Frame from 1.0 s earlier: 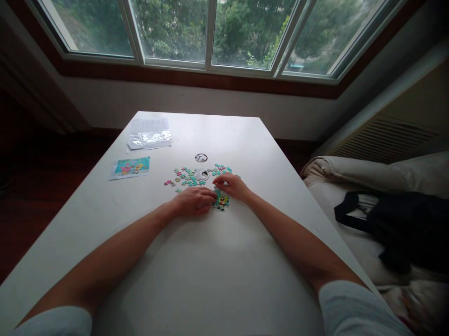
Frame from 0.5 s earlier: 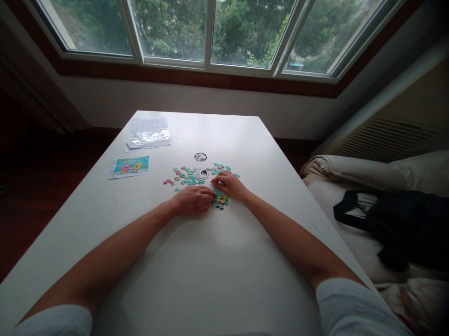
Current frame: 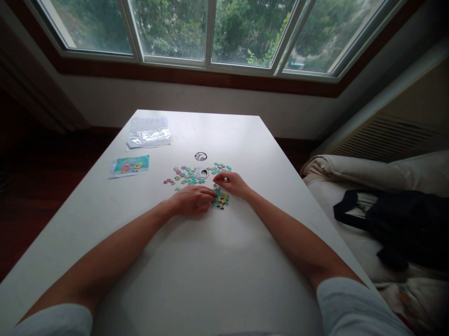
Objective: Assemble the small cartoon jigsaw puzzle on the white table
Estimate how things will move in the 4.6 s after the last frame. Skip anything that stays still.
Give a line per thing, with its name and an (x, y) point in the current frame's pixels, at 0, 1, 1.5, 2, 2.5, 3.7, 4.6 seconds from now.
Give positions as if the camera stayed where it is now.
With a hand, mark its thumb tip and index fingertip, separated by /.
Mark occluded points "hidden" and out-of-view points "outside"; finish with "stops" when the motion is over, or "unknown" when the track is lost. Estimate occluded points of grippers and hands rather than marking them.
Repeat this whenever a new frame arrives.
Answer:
left hand: (207, 206)/(217, 204) (208, 206)/(217, 204) (209, 205)/(218, 203) (208, 205)/(218, 203) (209, 204)/(218, 203) (170, 168)/(178, 166) (185, 175)/(189, 171)

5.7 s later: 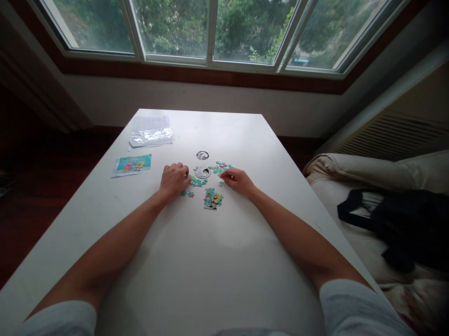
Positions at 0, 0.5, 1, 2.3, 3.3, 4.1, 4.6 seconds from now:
teal and pink jigsaw piece: hidden (185, 173) (190, 174) (193, 175) (209, 191) stops
left hand: (189, 176)/(188, 176) (184, 173)/(188, 172) (187, 177)/(191, 175) (193, 177)/(195, 174) (202, 192)/(210, 193) stops
right hand: (225, 178)/(221, 179) (225, 178)/(221, 180) (225, 178)/(221, 179) (223, 179)/(219, 181) (214, 189)/(212, 190) stops

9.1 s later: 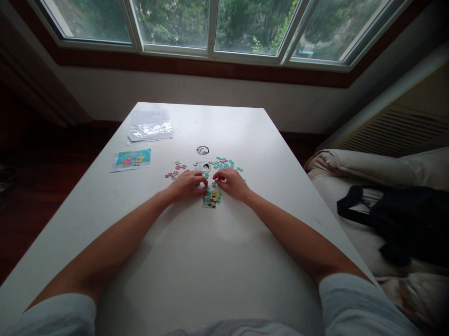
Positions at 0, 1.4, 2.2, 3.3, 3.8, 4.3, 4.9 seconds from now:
partly assembled cartoon puzzle: (212, 197) (212, 197) (214, 195) (221, 195) (221, 194) stops
left hand: (205, 191)/(206, 187) (200, 190)/(207, 192) (199, 191)/(209, 194) (212, 201)/(216, 198) stops
right hand: (218, 181)/(214, 181) (210, 188)/(208, 186) (210, 184)/(207, 185) (216, 176)/(218, 175) (217, 181)/(218, 181) stops

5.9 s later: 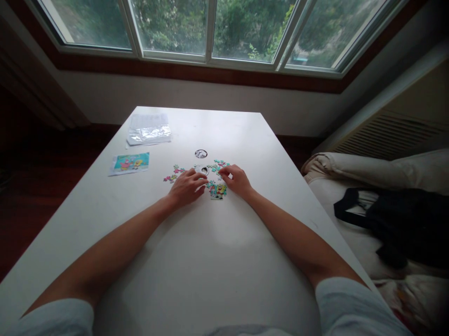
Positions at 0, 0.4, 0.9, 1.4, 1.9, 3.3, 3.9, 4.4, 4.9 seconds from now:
turquoise jigsaw piece: hidden hidden hidden hidden (202, 185) (206, 178) stops
left hand: (204, 187)/(210, 185) (208, 188)/(210, 183) (205, 185)/(208, 182) (204, 186)/(208, 184) (203, 188)/(206, 185) (206, 181)/(205, 172) (207, 182)/(207, 175) (207, 181)/(207, 174) (207, 182)/(206, 180)
right hand: (222, 175)/(219, 175) (219, 177)/(216, 177) (219, 177)/(215, 177) (219, 177)/(216, 177) (219, 177)/(216, 177) (215, 180)/(214, 181) (212, 180)/(212, 180) stops

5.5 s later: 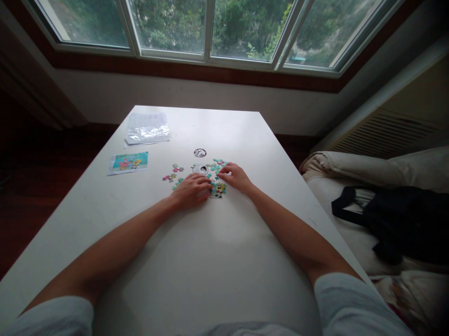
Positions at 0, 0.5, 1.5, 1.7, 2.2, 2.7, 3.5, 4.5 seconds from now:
small colorful jigsaw piece: hidden hidden hidden hidden hidden hidden (189, 177) (196, 183)
left hand: (208, 195)/(215, 190) (208, 195)/(214, 190) (208, 194)/(214, 189) (208, 195)/(214, 188) (208, 191)/(214, 186) (207, 191)/(212, 188) (187, 177)/(191, 178) (195, 185)/(196, 186)

